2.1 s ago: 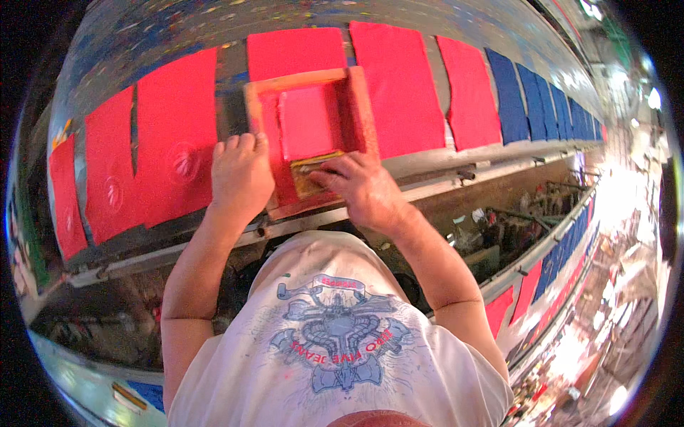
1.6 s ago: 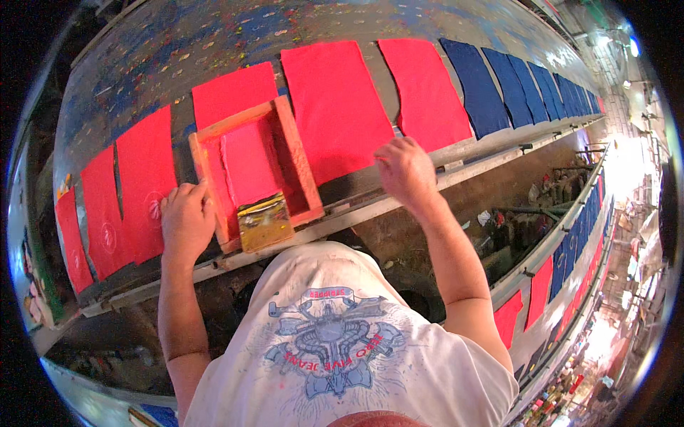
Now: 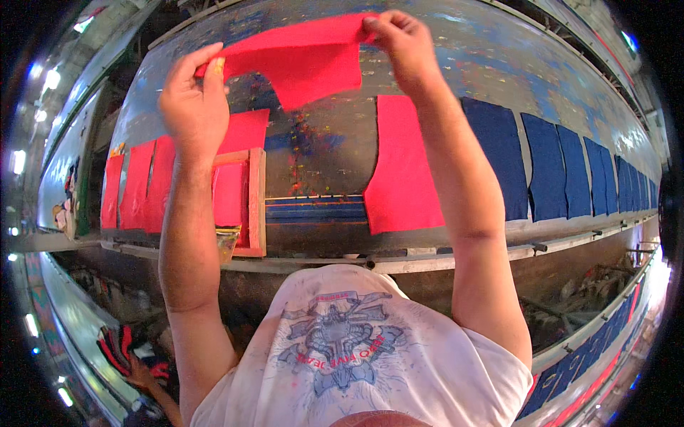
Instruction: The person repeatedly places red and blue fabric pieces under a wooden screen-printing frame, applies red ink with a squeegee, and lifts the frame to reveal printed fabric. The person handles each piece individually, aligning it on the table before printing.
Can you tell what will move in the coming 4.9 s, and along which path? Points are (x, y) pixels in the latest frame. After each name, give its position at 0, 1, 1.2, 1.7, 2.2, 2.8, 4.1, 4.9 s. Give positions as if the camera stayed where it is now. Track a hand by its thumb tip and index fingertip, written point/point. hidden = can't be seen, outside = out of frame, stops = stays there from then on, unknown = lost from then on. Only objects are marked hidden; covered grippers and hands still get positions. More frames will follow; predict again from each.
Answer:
red fabric piece: (305, 56) (329, 129) (329, 129) (329, 129) (339, 128) (312, 75) (430, 176) (434, 172)
red fabric piece: hidden (337, 139) (352, 89) (423, 158) (418, 170) stops
left hand: (223, 72)/(224, 61) (314, 168)/(308, 156) (299, 134)/(301, 117) (379, 217)/(390, 204) (304, 195)/(305, 191) (270, 74)/(276, 65) (381, 206)/(383, 198) (373, 196)/(369, 177)
right hand: (363, 23)/(368, 35) (363, 102)/(370, 111) (412, 58)/(414, 67) (481, 189)/(484, 195) (431, 187)/(433, 180) (392, 76)/(391, 69) (464, 193)/(460, 183) (455, 201)/(466, 188)

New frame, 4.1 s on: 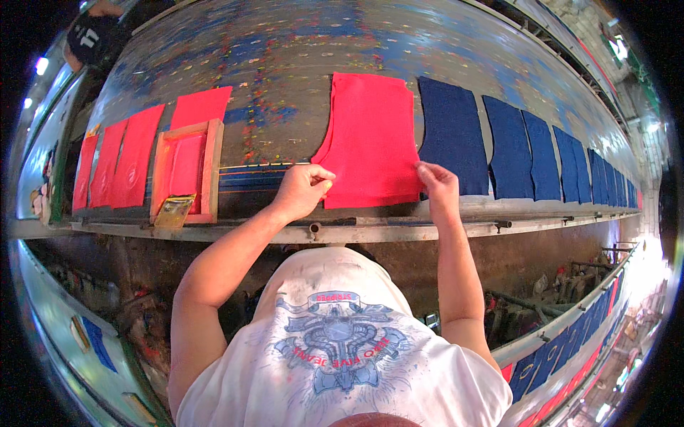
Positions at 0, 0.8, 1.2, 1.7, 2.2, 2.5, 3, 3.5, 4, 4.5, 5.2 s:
red fabric piece: (370, 139) (376, 138) (376, 139) (369, 137) (362, 139) (361, 140) (380, 125) (268, 100) (238, 65) (257, 111) (264, 122)
left hand: (331, 181)/(333, 174) (324, 173)/(321, 154) (327, 174)/(319, 170) (333, 174)/(323, 173) (346, 157)/(340, 154) (356, 172)/(345, 164) (398, 91)/(402, 96) (245, 77)/(254, 67) (205, 52)/(213, 48) (238, 148)/(234, 119) (231, 167)/(234, 134)
right hand: (419, 171)/(415, 162) (410, 181)/(422, 168) (407, 173)/(415, 171) (409, 175)/(418, 171) (416, 169)/(418, 160) (401, 188)/(400, 181) (396, 138)/(385, 127) (419, 78)/(409, 65) (313, 29)/(309, 33) (318, 143)/(320, 134) (309, 169)/(311, 162)

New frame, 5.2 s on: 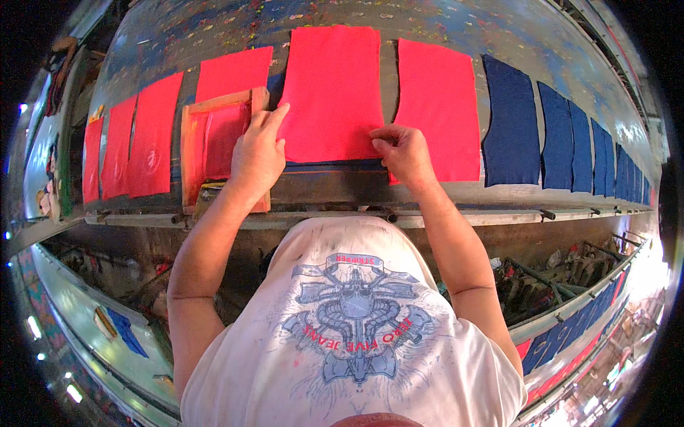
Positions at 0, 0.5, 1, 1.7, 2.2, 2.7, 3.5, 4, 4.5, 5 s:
red fabric piece: (333, 96) (331, 103) (327, 112) (327, 113) (329, 109) (331, 108) stops
red fabric piece: (438, 111) (438, 111) (438, 111) (438, 111) (438, 111) (438, 111) (445, 116) (446, 111) (538, 105) (513, 137)
left hand: (282, 143)/(284, 105) (275, 151)/(292, 117) (282, 168)/(301, 141) (288, 170)/(298, 145) (304, 165)/(316, 134) (367, 121)/(353, 81) (400, 186)/(404, 164) (397, 128)/(393, 122) (489, 137)/(501, 132) (417, 176)/(427, 163)
right hand: (372, 145)/(373, 136) (374, 157)/(374, 152) (369, 167)/(369, 161) (370, 171)/(370, 164) (369, 173)/(372, 168) (434, 170)/(440, 171) (470, 153)/(473, 160) (485, 111)/(482, 119) (573, 110)/(569, 109) (529, 169)/(530, 171)

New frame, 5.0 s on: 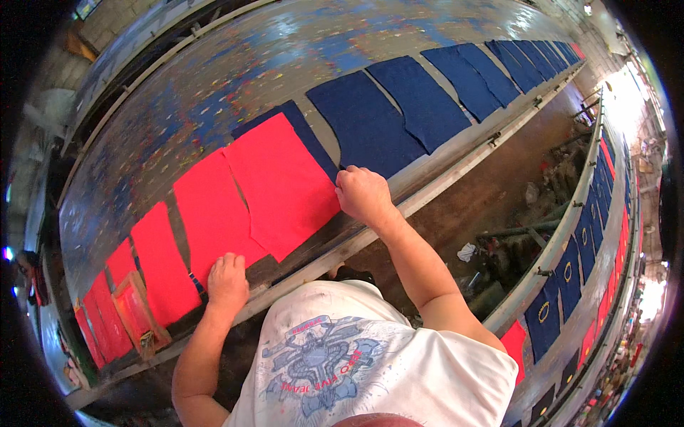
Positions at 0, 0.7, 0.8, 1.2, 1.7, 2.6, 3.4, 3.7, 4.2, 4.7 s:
red fabric piece: (280, 187) (274, 185) (274, 185) (274, 185) (274, 185) hidden (221, 188) (156, 240) (154, 188) (209, 213)
red fabric piece: (214, 219) (199, 201) (173, 195) (212, 146) (280, 183) (282, 186) (234, 179) (174, 220) (165, 175) hidden
left hand: (240, 275)/(239, 261) (159, 244)/(157, 233) (140, 230)/(136, 220) (167, 208)/(157, 196) (267, 251)/(270, 246) (285, 261)/(284, 253) (197, 226)/(190, 216) (105, 259)/(88, 243) (120, 215)/(115, 200) (206, 253)/(203, 247)
right hand: (339, 188)/(344, 188) (221, 228)/(219, 219) (210, 192)/(208, 185) (267, 102)/(264, 101) (331, 190)/(336, 190) (341, 199)/(350, 191) (262, 135)/(249, 117) (219, 133)/(213, 133) (185, 134)/(184, 128) (266, 212)/(264, 208)

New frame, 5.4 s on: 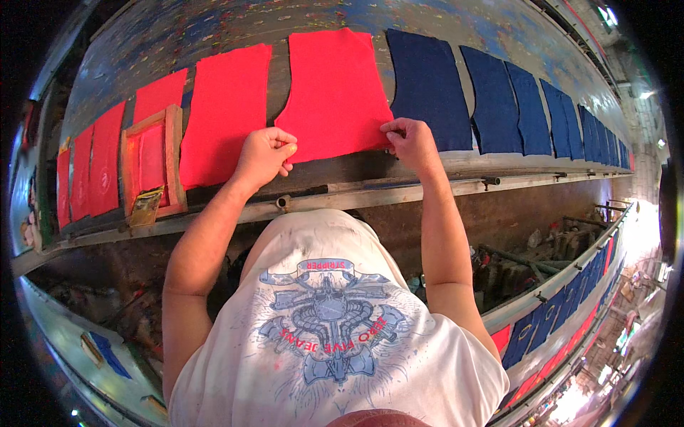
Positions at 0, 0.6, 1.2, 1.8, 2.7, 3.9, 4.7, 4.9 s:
wooden screen-printing frame: (153, 165) (153, 165) (153, 165) (153, 165) (129, 178) (110, 176) (118, 174) (122, 174)
yellow squeegee: (145, 207) (145, 207) (145, 207) (145, 207) (145, 207) (157, 147) (168, 206) (171, 204)
left hand: (294, 145)/(295, 142) (285, 158)/(282, 156) (355, 89)/(348, 60) (331, 137)/(329, 94) (134, 169)/(131, 158) (140, 173)/(140, 160) (145, 181)/(138, 160) (147, 184)/(137, 162)
right hand: (387, 133)/(383, 129) (378, 151)/(380, 146) (376, 155)/(380, 153) (380, 156)/(383, 154) (201, 190)/(197, 178) (165, 152)/(154, 145) (160, 221)/(153, 206) (149, 149)/(151, 134)

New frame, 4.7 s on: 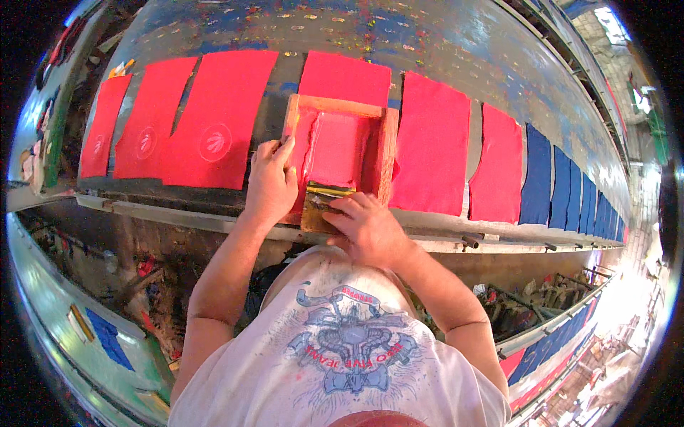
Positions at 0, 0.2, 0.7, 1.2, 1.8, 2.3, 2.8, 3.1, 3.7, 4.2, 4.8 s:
wooden screen-printing frame: (339, 162) (338, 163) (338, 161) (284, 136) (364, 141) (427, 177) (426, 177) (425, 176) (431, 179) stops
yellow squeegee: (326, 209) (329, 209) (328, 213) (286, 213) (357, 204) (415, 218) (423, 217) (424, 210) (426, 221) (435, 138) (423, 215)
left hand: (290, 167)/(291, 138) (290, 171)/(286, 139) (287, 172)/(277, 160) (225, 172)/(219, 153) (294, 165)/(287, 146) (382, 180)/(373, 167) (387, 181)/(377, 169) (387, 182)/(376, 169) (393, 186)/(382, 173) (390, 184)/(381, 167) (397, 186)/(395, 151)
right hand: (337, 230)/(328, 209) (348, 140)/(353, 124) (342, 84)/(352, 92) (344, 82)/(342, 85) (422, 216)/(432, 182) (454, 221)/(468, 195) (434, 246)/(437, 223) (436, 235)/(431, 213) (440, 239)/(432, 217) (456, 158)/(445, 137) (442, 236)/(432, 213)

